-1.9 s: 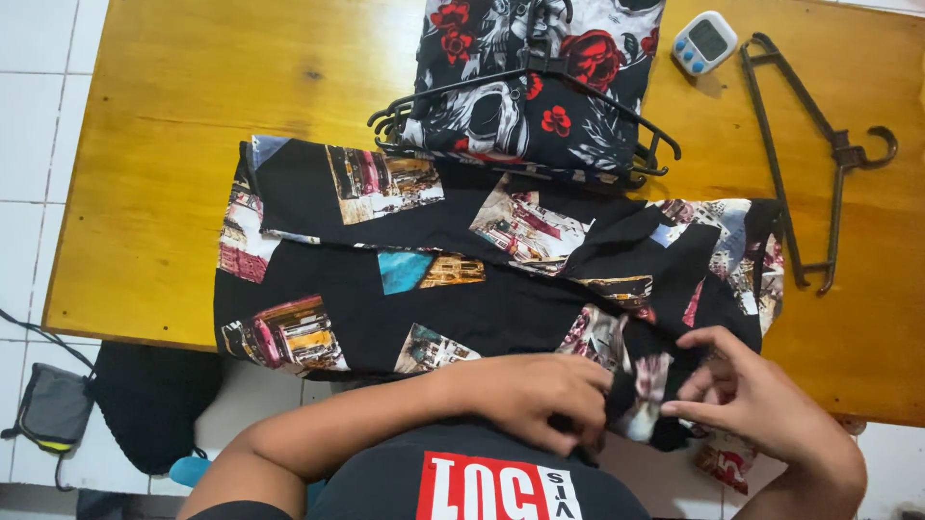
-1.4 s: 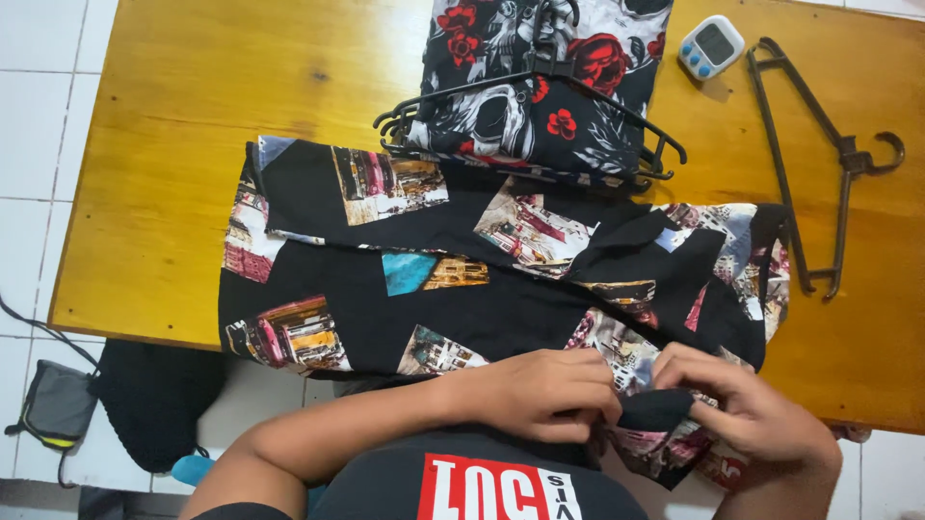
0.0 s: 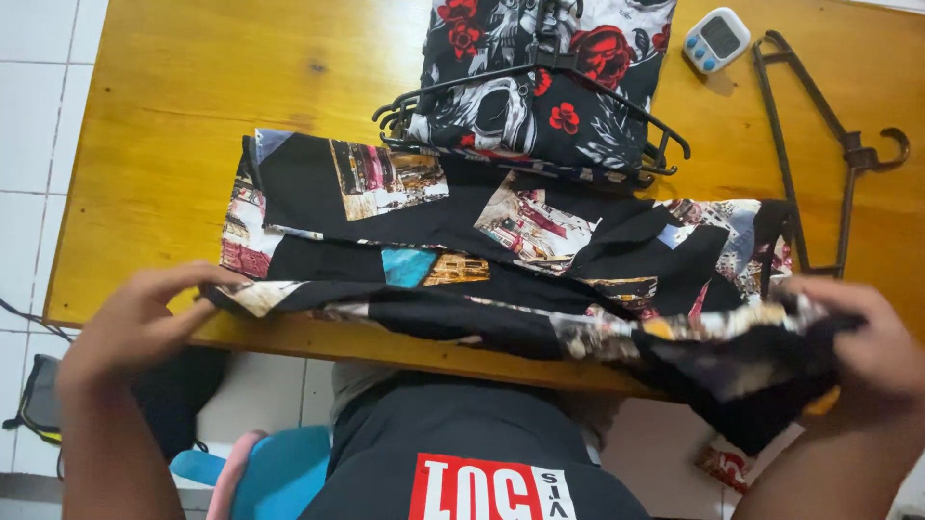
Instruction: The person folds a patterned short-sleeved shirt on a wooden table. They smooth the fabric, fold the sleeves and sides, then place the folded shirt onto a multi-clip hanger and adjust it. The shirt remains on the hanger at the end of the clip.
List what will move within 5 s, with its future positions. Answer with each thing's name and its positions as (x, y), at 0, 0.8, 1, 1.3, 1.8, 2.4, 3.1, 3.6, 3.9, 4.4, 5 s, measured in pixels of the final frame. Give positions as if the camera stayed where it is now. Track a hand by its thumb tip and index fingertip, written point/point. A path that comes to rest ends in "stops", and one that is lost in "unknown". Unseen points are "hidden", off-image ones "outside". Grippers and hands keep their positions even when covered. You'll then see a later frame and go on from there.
left hand: (219, 306)/(238, 287) (223, 244)/(239, 242) (193, 241)/(205, 236) (230, 258)/(236, 254) (260, 273)/(243, 262) (316, 240)/(287, 192) (336, 264)/(310, 197) (285, 150)/(290, 121) (287, 138)/(285, 137) (262, 128)/(251, 133) (251, 252)/(244, 288)
right hand: (831, 355)/(785, 292) (713, 358)/(688, 326) (756, 350)/(747, 327) (735, 376)/(725, 380) (672, 365)/(712, 340) (704, 286)/(747, 246) (733, 290)/(758, 249) (793, 225)/(814, 194) (789, 202)/(802, 209) (895, 254)/(886, 267) (758, 323)/(770, 350)

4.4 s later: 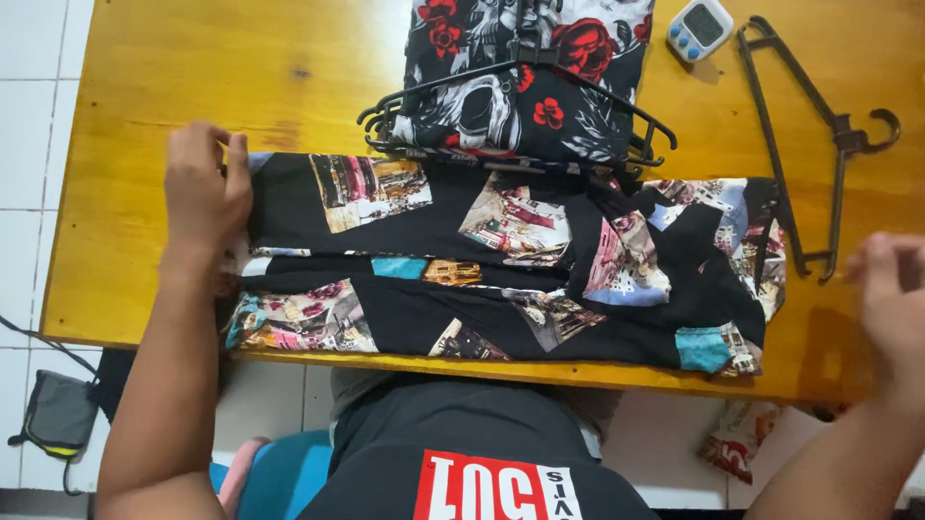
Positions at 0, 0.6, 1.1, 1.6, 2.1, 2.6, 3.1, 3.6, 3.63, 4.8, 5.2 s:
black shirt with photo-patch print: (499, 267) (504, 271) (500, 276) (482, 295) (479, 282) (480, 280) (486, 273) (486, 278) (486, 277) (490, 287) (488, 276)
left hand: (239, 139)/(229, 145) (235, 264)/(229, 300) (206, 251)/(195, 290) (595, 251)/(592, 246) (602, 258)/(601, 193) (581, 277)/(584, 261) (568, 348)/(599, 331) (594, 288)/(583, 258) (594, 292)/(581, 263) (520, 237)/(515, 221) (365, 285)/(354, 225)
right hand: (882, 240)/(874, 253) (747, 314)/(760, 341) (762, 315)/(781, 351) (621, 236)/(645, 197) (708, 225)/(712, 213) (712, 277)/(689, 231) (690, 338)/(666, 323) (669, 290)/(678, 243) (665, 287)/(673, 254) (614, 267)/(634, 226) (581, 281)/(609, 221)

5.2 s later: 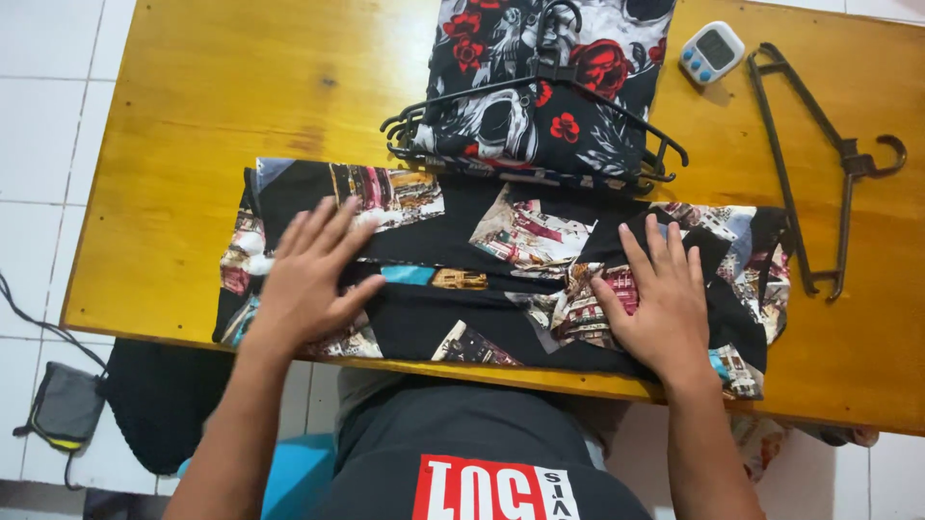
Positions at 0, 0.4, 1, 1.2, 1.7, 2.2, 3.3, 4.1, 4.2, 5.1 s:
black shirt with photo-patch print: (503, 274) (507, 276) (508, 275) (517, 272) (558, 278) stops
black plastic hanger: (825, 162) (825, 162) (825, 162) (825, 162) (825, 162) (825, 162) (825, 163) (867, 144) (749, 155) (334, 242)
left hand: (384, 278)/(378, 220) (311, 249)/(289, 195) (300, 247)/(247, 250) (287, 252)/(277, 230) (408, 286)/(389, 206) (426, 263)/(421, 214) (450, 279)/(420, 213) (438, 272)/(422, 215) (429, 269)/(422, 215) (290, 239)/(259, 226)
right hand: (593, 283)/(621, 226) (594, 284)/(622, 226) (536, 284)/(528, 239) (445, 276)/(430, 234) (447, 229)/(396, 272) (448, 226)/(401, 226) (802, 268)/(852, 266) (842, 325)/(834, 227) (700, 380)/(698, 238) (348, 413)/(346, 331)

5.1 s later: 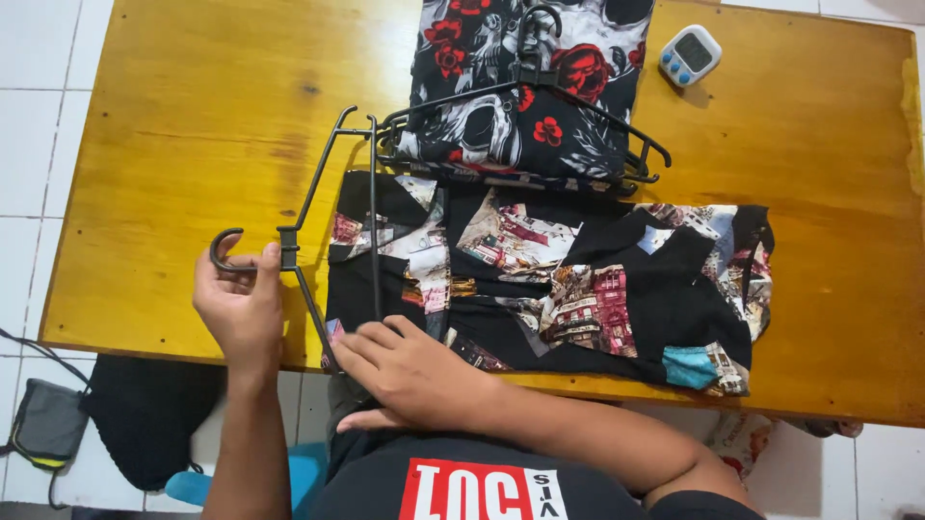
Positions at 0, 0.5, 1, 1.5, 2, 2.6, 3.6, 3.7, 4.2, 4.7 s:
black shirt with photo-patch print: (549, 282) (549, 282) (549, 279) (540, 280) (506, 281) (541, 284) (510, 286) (508, 287) (495, 281) (504, 285)
black plastic hanger: (321, 250) (311, 254) (315, 249) (305, 246) (278, 266) (339, 283) (297, 290) (293, 289) (330, 267) (339, 270)
left hand: (275, 249)/(242, 236) (262, 254)/(202, 230) (358, 245)/(327, 245) (324, 248)/(313, 244) (309, 262)/(306, 219) (427, 289)/(434, 223) (277, 280)/(275, 253) (270, 277)/(270, 250) (307, 245)/(312, 221) (332, 246)/(334, 221)
right hand: (339, 426)/(335, 342) (361, 401)/(336, 371) (357, 393)/(344, 365) (374, 343)/(360, 286) (367, 347)/(354, 291) (421, 278)/(410, 246) (423, 273)/(405, 252) (423, 275)/(405, 251) (583, 266)/(554, 240) (595, 277)/(589, 242)

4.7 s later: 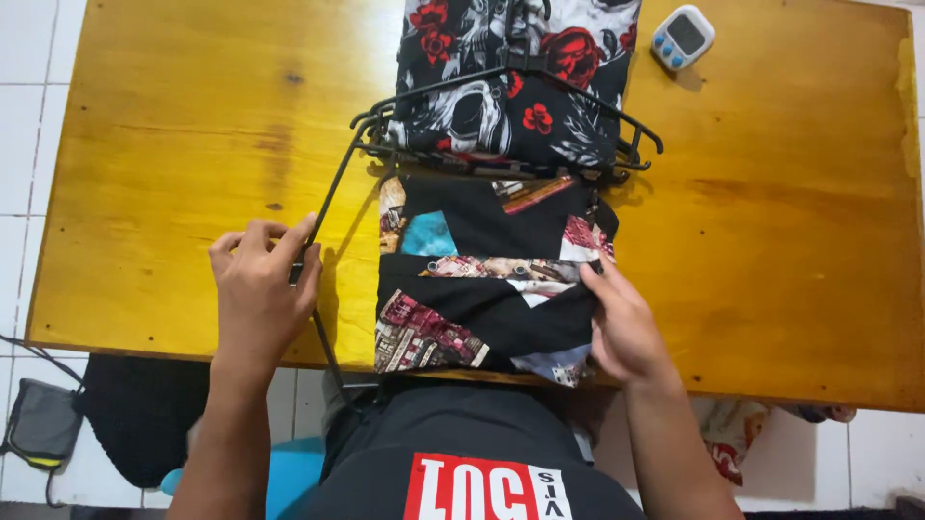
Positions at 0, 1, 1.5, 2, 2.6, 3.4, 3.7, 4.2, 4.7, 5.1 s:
black shirt with photo-patch print: (494, 279) (497, 283) (497, 283) (497, 283) (497, 283) (499, 284) (500, 281) (493, 264) (496, 272) (524, 310)
black plastic hanger: (325, 267) (327, 272) (313, 281) (316, 279) (377, 290) (443, 285) (451, 284) (467, 260) (507, 261) (538, 311)
left hand: (317, 243)/(318, 217) (322, 249)/(326, 221) (300, 261)/(302, 236) (298, 269)/(268, 241) (331, 304)/(359, 272) (425, 256)/(388, 257) (435, 268)/(414, 247) (416, 234)/(417, 202) (443, 258)/(438, 203) (422, 379)/(442, 338)
right hand: (585, 269)/(579, 233) (507, 258)/(523, 208) (506, 264)/(526, 211) (507, 263)/(533, 210) (511, 264)/(544, 210) (533, 251)/(540, 216) (536, 248)/(545, 218) (503, 408)/(518, 439) (624, 359)/(514, 322) (626, 362)/(583, 287)

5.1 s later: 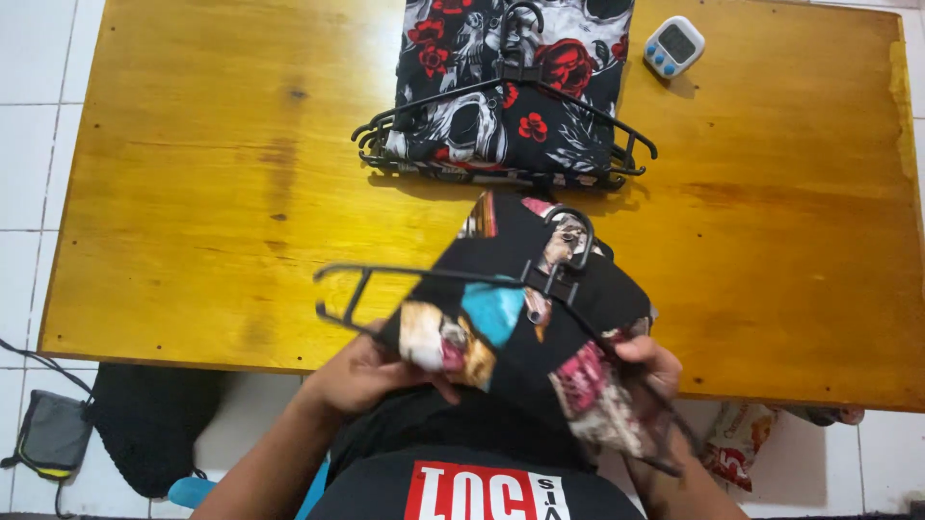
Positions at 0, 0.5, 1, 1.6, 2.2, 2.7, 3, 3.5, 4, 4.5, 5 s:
black shirt with photo-patch print: (520, 311) (511, 322) (503, 332) (501, 332) (497, 321) (523, 49) (505, 49) (497, 126) stops
black plastic hanger: (532, 311) (511, 344) (491, 355) (497, 372) (487, 366) (505, 72) (493, 64) (484, 164) (488, 179) (486, 174) (489, 160)
stack of folded shirts on hangers with skull-and-rose print: (509, 91) (509, 91) (509, 91) (509, 91) (509, 91) (509, 91) (504, 158) (489, 236) (492, 255) (490, 253) (488, 246)
left hand: (419, 378)/(439, 338) (433, 287)/(434, 222) (418, 311)/(441, 294) (420, 351)/(446, 288) (389, 381)/(417, 270) (434, 92)/outside (422, 89)/(389, 88) (416, 238)/(378, 180) (388, 248)/(376, 201) (387, 250)/(375, 183) (383, 229)/(361, 167)
right hand: (619, 358)/(575, 285) (594, 391)/(574, 346) (558, 374)/(545, 371) (566, 359)/(556, 373) (558, 381)/(544, 352) (558, 96)/(596, 19) (586, 104)/(601, 81) (563, 242)/(591, 186) (567, 264)/(602, 209) (568, 272)/(599, 200) (576, 268)/(606, 181)

